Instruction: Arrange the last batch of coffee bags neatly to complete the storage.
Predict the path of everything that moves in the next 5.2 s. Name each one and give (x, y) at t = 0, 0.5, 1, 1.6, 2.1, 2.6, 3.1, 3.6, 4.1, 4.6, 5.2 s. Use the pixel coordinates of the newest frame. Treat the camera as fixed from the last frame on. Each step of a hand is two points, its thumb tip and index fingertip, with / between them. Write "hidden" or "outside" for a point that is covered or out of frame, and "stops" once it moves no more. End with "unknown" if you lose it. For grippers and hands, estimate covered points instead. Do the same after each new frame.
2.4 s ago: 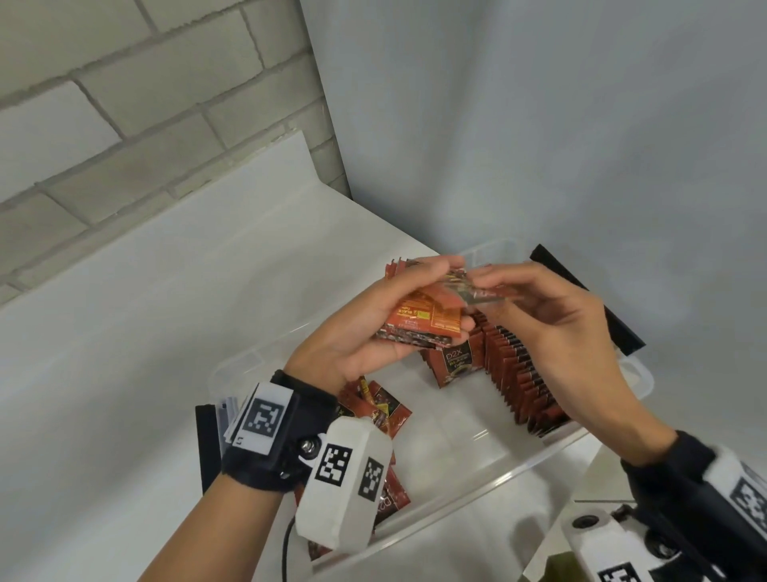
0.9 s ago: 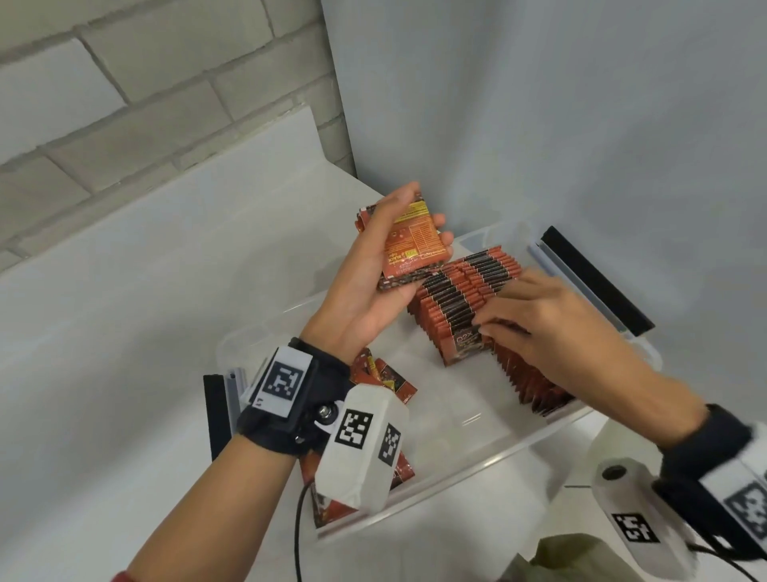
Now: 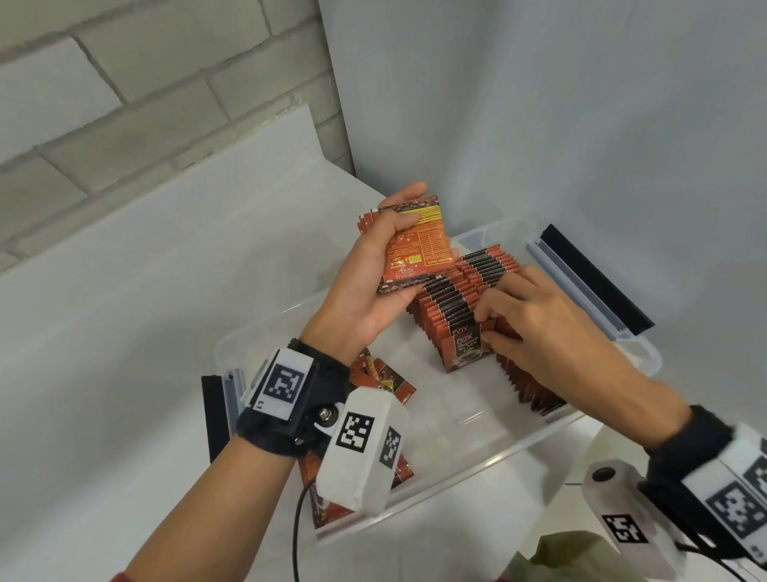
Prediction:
small stack of red coffee bags: (412, 245) (402, 245) (429, 262) (419, 256) (421, 259) (418, 253) (419, 253) (418, 251) (428, 259) (426, 250) (425, 257)
red coffee bag: (417, 240) (448, 254) (496, 235) (467, 246) (479, 249) (460, 328) (467, 346) (470, 348) (472, 348) (472, 348) hidden
red coffee bag: hidden hidden (430, 259) (421, 242) (422, 243) (421, 251) (421, 251) (420, 248) (441, 257) (464, 284) (471, 348)
left hand: (417, 217)/(428, 190) (453, 238)/(450, 193) (419, 193)/(462, 215) (469, 272)/(471, 211) (472, 263)/(474, 218) (435, 205)/(453, 206) (434, 204)/(452, 209) (427, 219)/(448, 209) (450, 243)/(463, 205) (478, 262)/(477, 219) (444, 213)/(460, 214)
right hand: (481, 337)/(481, 324) (487, 286)/(475, 263) (522, 256)/(514, 239) (508, 266)/(499, 242) (516, 267)/(501, 262) (480, 322)/(474, 315) (480, 341)/(474, 332) (479, 345)/(477, 324) (497, 248)/(493, 250) (501, 261)/(487, 253) (482, 335)/(479, 333)

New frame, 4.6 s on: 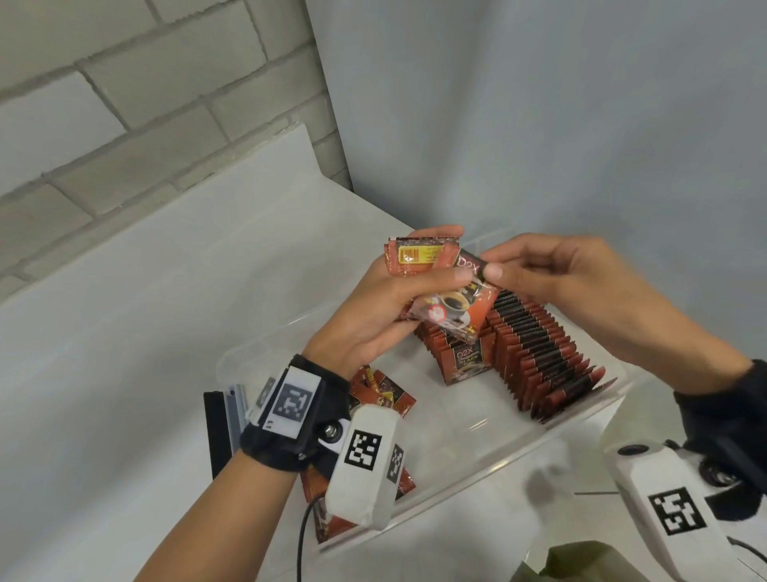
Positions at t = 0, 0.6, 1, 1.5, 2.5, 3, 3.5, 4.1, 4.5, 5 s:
small stack of red coffee bags: (419, 264) (419, 270) (415, 265) (417, 266) (431, 278) (426, 281) (410, 261) (413, 263) (413, 264) (421, 268)
red coffee bag: (457, 296) (467, 359) (469, 364) (472, 367) (474, 364) (474, 364) (474, 364) hidden hidden hidden
red coffee bag: hidden (422, 269) (417, 263) (419, 262) (461, 248) (458, 253) (468, 304) (473, 367) stops
left hand: (471, 274)/(468, 233) (436, 228)/(452, 228) (422, 232)/(438, 235) (424, 239)/(436, 236) (409, 211)/(458, 246) (470, 288)/(479, 254) (426, 223)/(433, 228) (434, 245)/(433, 236) (435, 249)/(438, 241) (433, 241)/(438, 238)
right hand: (492, 273)/(479, 265) (479, 346)/(476, 343) (482, 359)/(481, 353) (478, 358)/(472, 346) (506, 276)/(502, 265) (498, 281)/(492, 252) (506, 305)/(496, 300) (489, 360)/(478, 352) (486, 363)/(479, 353) (481, 369)/(476, 332)

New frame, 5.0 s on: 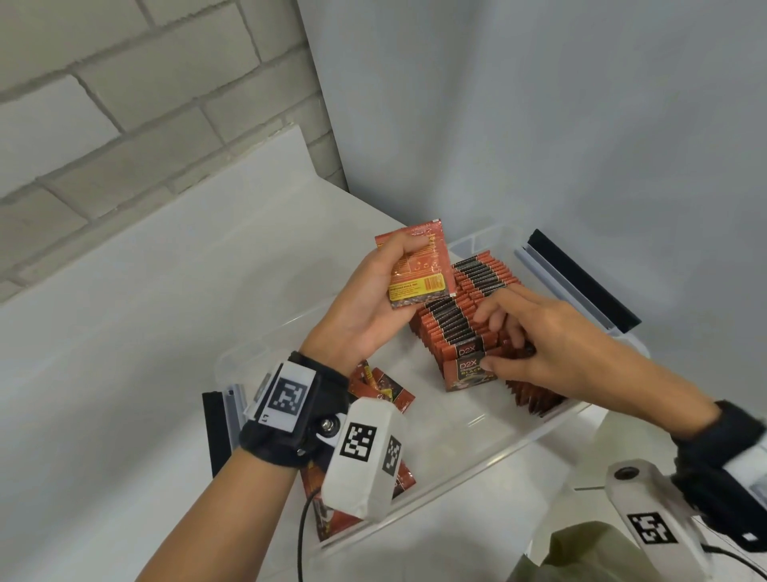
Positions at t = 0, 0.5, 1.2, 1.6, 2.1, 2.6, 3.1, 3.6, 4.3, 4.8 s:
small stack of red coffee bags: (417, 264) (435, 265) (459, 296) (461, 251) (470, 361) (470, 367) (463, 364) (459, 366) (470, 367) (471, 367)
left hand: (428, 237)/(433, 234) (449, 247)/(463, 244) (460, 265)/(473, 267) (444, 252)/(444, 239) (385, 214)/(400, 231) (423, 326)/(465, 299) (391, 362)/(464, 310) (433, 410)/(464, 374) (433, 381)/(443, 306) (445, 405)/(478, 367)
right hand: (478, 363)/(472, 327) (498, 264)/(483, 243) (484, 282)/(472, 268) (471, 302)/(471, 247) (487, 359)/(488, 353) (502, 387)/(477, 369) (455, 379)/(432, 350) (466, 382)/(446, 365) (466, 370)/(461, 365) (480, 370)/(475, 371)

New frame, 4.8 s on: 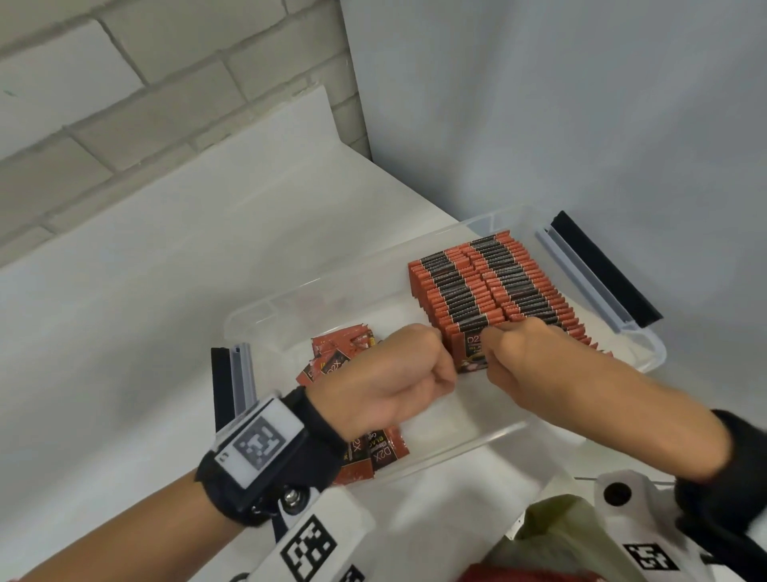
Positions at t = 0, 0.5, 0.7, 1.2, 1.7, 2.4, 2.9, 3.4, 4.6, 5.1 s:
bunch of red coffee bags: hidden hidden (357, 384) (347, 378) (343, 379) (456, 252) (465, 205) (410, 201) (410, 196) (422, 212)
red coffee bag: hidden hidden hidden hidden hidden (477, 223) (488, 198) (505, 202) (514, 214) (529, 200)
left hand: (445, 382)/(482, 348) (440, 382)/(470, 349) (383, 335)/(401, 307) (340, 399)/(347, 361) (345, 371)/(339, 360) (437, 206)/(416, 196) (506, 223)/(509, 206) (440, 206)/(450, 187) (436, 205)/(442, 171) (430, 192)/(449, 192)
right hand: (483, 351)/(480, 352) (472, 357)/(467, 355) (435, 379)/(432, 380) (352, 411)/(345, 334) (353, 386)/(362, 365) (471, 241)/(472, 213) (488, 227)/(499, 174) (490, 219)/(504, 190) (499, 223)/(487, 208) (513, 209)/(499, 189)

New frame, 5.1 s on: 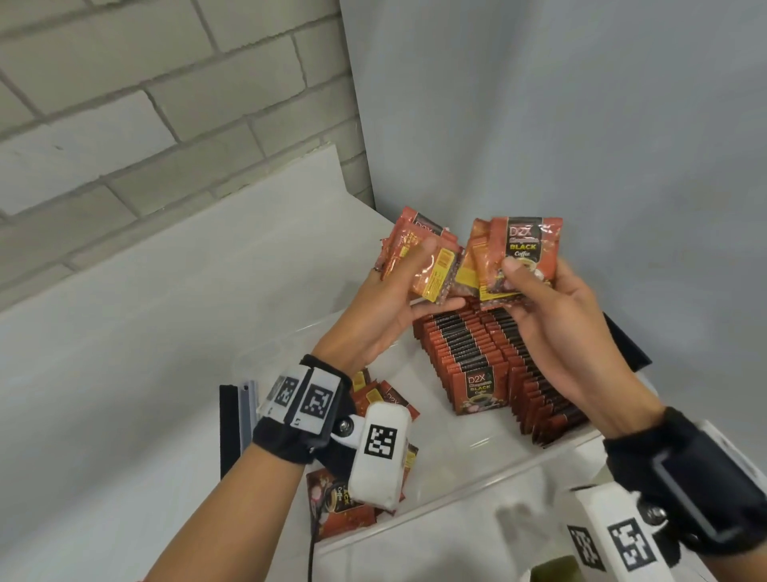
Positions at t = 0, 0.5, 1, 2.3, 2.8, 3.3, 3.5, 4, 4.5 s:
bunch of red coffee bags: (427, 260) (446, 273) (450, 282) (454, 280) (476, 324) (478, 324) (476, 329) (476, 334) (472, 323)
red coffee bag: (524, 252) (497, 274) (488, 273) (466, 274) hidden hidden hidden hidden (485, 327)
left hand: (434, 243)/(450, 243) (423, 226)/(447, 239) (436, 243)/(431, 264) (468, 267)/(483, 273) (490, 313)/(518, 309) (502, 304)/(519, 319) (505, 298)/(508, 326) (513, 311)/(520, 328) (483, 335)/(500, 325)
right hand: (509, 260)/(496, 242) (485, 278)/(478, 264) (476, 280)/(476, 254) (477, 277)/(505, 232) (442, 368)/(439, 287) (450, 368)/(467, 260) (449, 383)/(463, 271) (446, 373)/(451, 279) (449, 372)/(496, 235)

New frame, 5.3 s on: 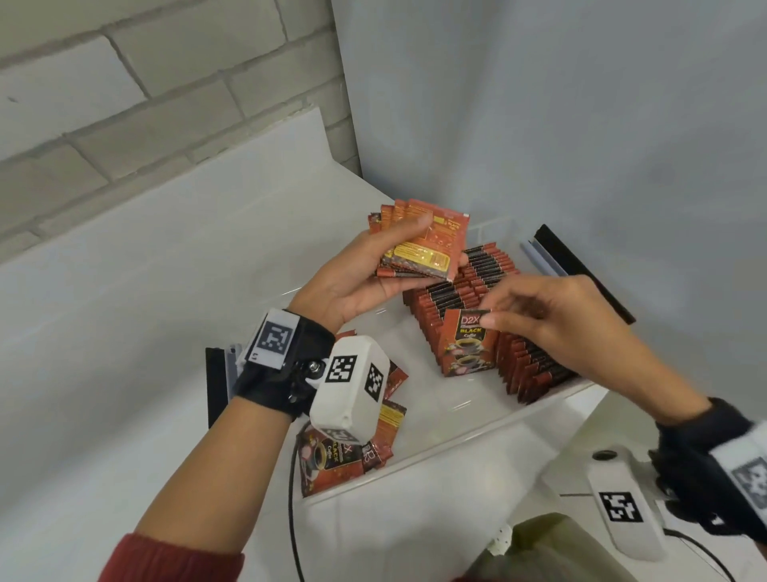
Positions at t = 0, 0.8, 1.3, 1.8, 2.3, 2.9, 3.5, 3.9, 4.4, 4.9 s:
bunch of red coffee bags: (421, 241) (430, 244) (426, 258) (428, 256) (419, 232) (417, 231) (420, 234) (430, 241) (445, 275) (440, 266)
red coffee bag: (431, 240) (444, 246) (480, 251) (470, 280) (484, 246) (466, 349) (471, 360) stops
red coffee bag: hidden hidden hidden hidden hidden (421, 228) (427, 234) (438, 244) (496, 259) (489, 291)
left hand: (431, 225)/(447, 228) (438, 234)/(445, 223) (461, 229)/(470, 246) (459, 255)/(472, 247) (460, 237)/(470, 219) (430, 204)/(447, 210) (438, 218)/(440, 214) (450, 232)/(457, 221) (460, 223)/(492, 259) (478, 268)/(488, 256)
right hand: (481, 324)/(477, 315) (480, 347)/(487, 335) (492, 277)/(501, 272) (504, 278)/(488, 258) (491, 283)/(486, 281) (480, 343)/(476, 339) (480, 352)/(483, 344) (480, 340)/(477, 320) (509, 282)/(519, 272) (514, 289)/(502, 264)

